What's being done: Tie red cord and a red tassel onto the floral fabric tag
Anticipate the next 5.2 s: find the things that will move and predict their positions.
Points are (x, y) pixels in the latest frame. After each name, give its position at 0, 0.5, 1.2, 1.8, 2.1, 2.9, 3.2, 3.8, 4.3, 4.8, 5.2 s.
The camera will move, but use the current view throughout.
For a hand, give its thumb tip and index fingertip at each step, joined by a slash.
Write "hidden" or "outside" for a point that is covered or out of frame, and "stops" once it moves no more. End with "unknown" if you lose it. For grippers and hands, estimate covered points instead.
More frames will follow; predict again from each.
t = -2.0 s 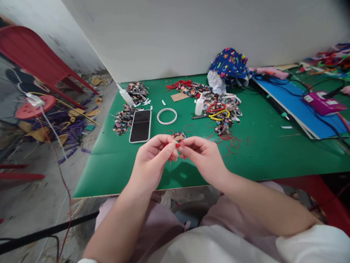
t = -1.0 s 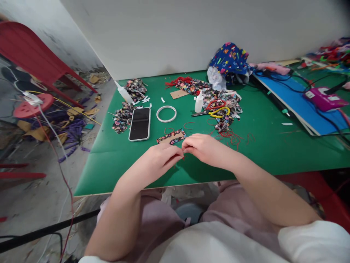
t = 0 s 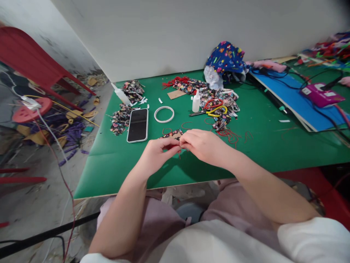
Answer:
red cord tassel: (180, 149) (181, 140) (176, 142) (174, 137) (175, 142) (179, 144) (180, 145) (178, 151) (178, 152) (176, 152) (172, 157)
translucent teal lighter: hidden hidden hidden (199, 147) (204, 145) (200, 145) (198, 145) (185, 141) (187, 147) (195, 150) (192, 149)
left hand: (181, 148)/(183, 146) (182, 141)/(182, 140) (175, 135)/(177, 134) (175, 138)/(177, 137) (175, 140)/(177, 143) (176, 145)/(178, 141) (176, 145)/(180, 140) (172, 152)/(177, 137) (173, 153)/(171, 142) (170, 154)/(162, 141) (170, 153)/(162, 141)
right hand: (184, 145)/(182, 147) (185, 135)/(184, 137) (179, 139)/(177, 140) (182, 141)/(181, 146) (182, 143)/(184, 146) (183, 144)/(181, 143) (184, 145)/(182, 144) (185, 152)/(185, 156) (181, 152)/(181, 153) stops

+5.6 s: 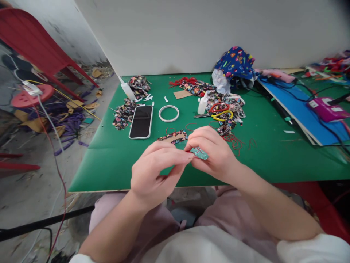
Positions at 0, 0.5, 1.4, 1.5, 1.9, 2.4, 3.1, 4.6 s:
red cord tassel: (183, 153) (185, 149) (194, 159) (194, 159) (190, 150) (190, 152) (189, 155) (187, 145)
translucent teal lighter: (200, 153) (200, 152) (211, 158) (211, 158) (213, 158) (215, 158) (204, 151) (200, 150)
left hand: (186, 160)/(193, 159) (170, 133)/(181, 137) (187, 154)/(196, 148) (186, 153)/(193, 149) (180, 141)/(183, 138) (182, 142)/(188, 130) (181, 148)/(190, 149) (184, 145)/(187, 145)
right hand: (185, 155)/(187, 153) (190, 142)/(189, 143) (194, 153)/(193, 155) (194, 153)/(194, 155) (192, 144)/(191, 146) (192, 150)/(194, 149) (192, 157)/(191, 158) (190, 145)/(191, 145)

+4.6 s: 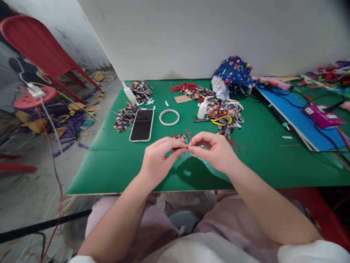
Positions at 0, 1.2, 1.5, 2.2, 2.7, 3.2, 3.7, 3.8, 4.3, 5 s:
left hand: (184, 149)/(187, 149) (184, 151)/(192, 148) (181, 141)/(181, 140) (187, 143)/(187, 142) (189, 148)/(186, 140) (187, 149)/(187, 143) (186, 148)/(187, 145) (185, 147)/(188, 145) (188, 145)/(187, 143) (187, 150)/(191, 141)
right hand: (190, 148)/(190, 149) (191, 143)/(193, 147) (194, 134)/(194, 139) (193, 145)/(184, 143) (193, 146)/(189, 149) (194, 146)/(191, 151) (195, 147)/(192, 152) (193, 147)/(192, 153) (189, 145)/(188, 147) (189, 142)/(189, 145)

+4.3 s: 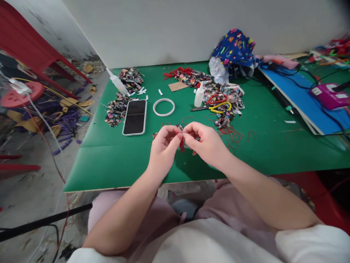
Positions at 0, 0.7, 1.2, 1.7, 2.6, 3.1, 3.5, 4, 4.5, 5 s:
red cord tassel: (182, 143) (184, 135) (179, 135) (187, 130) (185, 131) (182, 135) (184, 134) (186, 130) (180, 133) (181, 133)
left hand: (182, 136)/(181, 134) (182, 142)/(186, 132) (183, 138)/(182, 122) (179, 139)/(179, 130) (177, 144)/(186, 144) (183, 141)/(189, 128) (183, 140)/(186, 126) (181, 136)/(170, 120) (183, 135)/(182, 120) (177, 138)/(183, 135)
right hand: (184, 135)/(183, 138) (184, 132)/(185, 135) (184, 129)/(186, 134) (190, 125)/(191, 128) (189, 126)/(191, 129) (186, 130)/(186, 133) (186, 129)/(187, 132) (189, 125)/(190, 129) (182, 131)/(184, 135) (182, 132)/(184, 137)

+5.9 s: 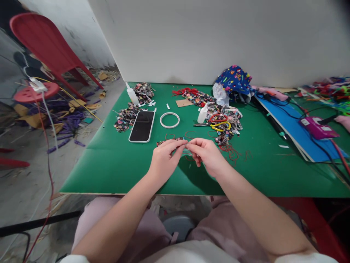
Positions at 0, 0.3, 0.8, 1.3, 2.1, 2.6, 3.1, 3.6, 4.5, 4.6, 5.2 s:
red cord tassel: (185, 146) (185, 147) (184, 146) (172, 147) (184, 148) (176, 145) (180, 147) (180, 146) (184, 145) stops
translucent teal lighter: hidden hidden hidden hidden (194, 153) (194, 153) (194, 153) hidden hidden hidden (196, 161)
left hand: (185, 146)/(189, 143) (182, 146)/(188, 142) (181, 143)/(183, 141) (183, 144)/(182, 144) (184, 147)/(185, 147) (183, 143)/(181, 145) (185, 147)/(185, 146) stops
right hand: (186, 144)/(188, 149) (186, 145)/(189, 151) (188, 147)/(187, 152) (183, 155)/(185, 161) (189, 144)/(188, 147) (186, 145)/(186, 148) (189, 144)/(189, 147) (187, 144)/(186, 146) (184, 147)/(185, 146) (183, 148)/(184, 146) (185, 148)/(187, 149)

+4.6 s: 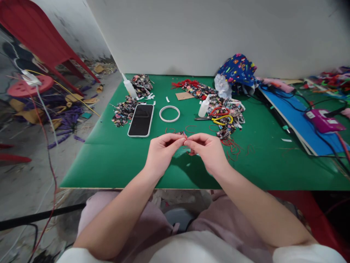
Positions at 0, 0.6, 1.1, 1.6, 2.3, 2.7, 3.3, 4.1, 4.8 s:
right hand: (184, 142)/(184, 140) (186, 142)/(188, 143) (190, 139)/(186, 143) (187, 143)/(188, 144) (190, 137)/(192, 141) (190, 138)/(191, 144) (192, 137)/(188, 141) (189, 144)/(185, 140) (189, 141)/(187, 145)

